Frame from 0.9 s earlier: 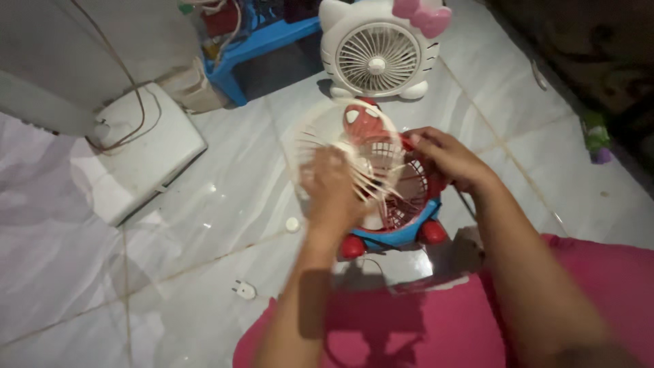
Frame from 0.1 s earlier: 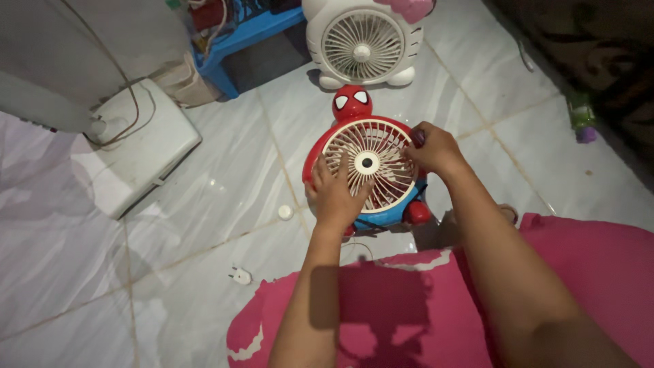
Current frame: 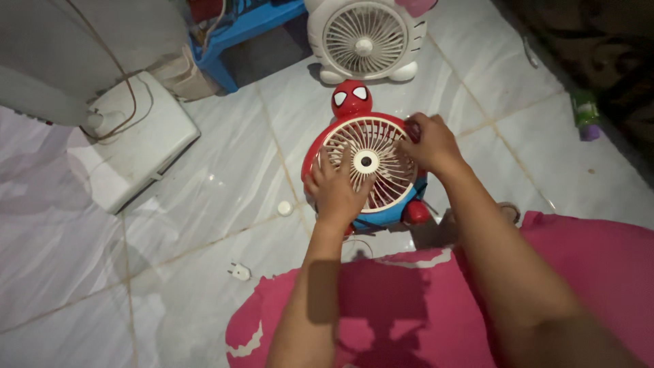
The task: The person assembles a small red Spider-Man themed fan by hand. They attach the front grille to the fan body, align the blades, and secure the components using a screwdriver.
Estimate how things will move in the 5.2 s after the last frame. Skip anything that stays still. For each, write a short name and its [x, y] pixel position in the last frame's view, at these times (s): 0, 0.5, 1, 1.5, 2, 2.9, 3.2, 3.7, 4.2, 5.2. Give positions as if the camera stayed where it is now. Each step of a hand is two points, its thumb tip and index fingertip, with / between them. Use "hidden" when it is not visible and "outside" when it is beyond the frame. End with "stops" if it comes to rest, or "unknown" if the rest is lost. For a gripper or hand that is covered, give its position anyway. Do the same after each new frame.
red Spider-Man fan body: [365, 162] [363, 164] [363, 164] [364, 166] [364, 167] [372, 164] [370, 160] [376, 158] [374, 161] [385, 156]
round cream fan grille: [366, 163] [364, 165] [363, 165] [364, 167] [365, 168] [372, 167] [372, 162] [374, 162] [375, 164] [384, 161]
small white round cap: [285, 209] [285, 209] [285, 209] [285, 209] [285, 209] [316, 152] [370, 163] [363, 162] [361, 167] [369, 166]
purple-handled screwdriver: [420, 140] [409, 151] [409, 147] [418, 154] [419, 153] [418, 146] [415, 149] [408, 166] [399, 166] [403, 171]
left hand: [375, 178]/[348, 146] [374, 178]/[344, 147] [375, 178]/[341, 149] [376, 180]/[342, 150] [372, 180]/[338, 155] [328, 163]/[314, 147] [373, 174]/[364, 150] [342, 173]/[300, 144] [345, 181]/[303, 159] [355, 176]/[309, 158]
right hand: [397, 148]/[411, 127] [376, 163]/[392, 132] [374, 163]/[395, 121] [371, 166]/[400, 125] [372, 166]/[407, 130] [391, 147]/[407, 138] [396, 154]/[393, 133] [362, 170]/[373, 158] [358, 173]/[374, 159] [356, 170]/[381, 159]

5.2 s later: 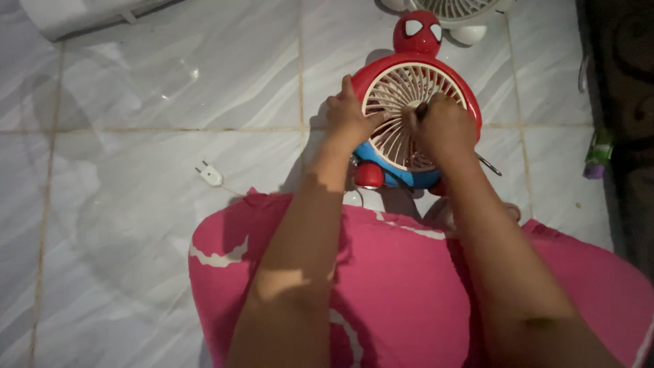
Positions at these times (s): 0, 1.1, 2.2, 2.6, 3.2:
red Spider-Man fan body: [414, 110] [381, 97] outside stops
round cream fan grille: [413, 116] [381, 103] outside stops
small white round cap: [408, 114] [382, 101] outside stops
purple-handled screwdriver: [452, 134] [479, 114] [403, 83] [423, 91] [454, 126]
white power plug with cord: [211, 175] [211, 175] [207, 170] [252, 61] [280, 85]
left hand: [388, 119]/[343, 76] [339, 90]/[321, 75] [244, 150]/[233, 145] [267, 94]/[274, 90] [413, 155]/[394, 99]
right hand: [402, 112]/[431, 111] [446, 103]/[450, 103] [393, 83]/[400, 76] [416, 90]/[422, 80] [444, 156]/[495, 114]

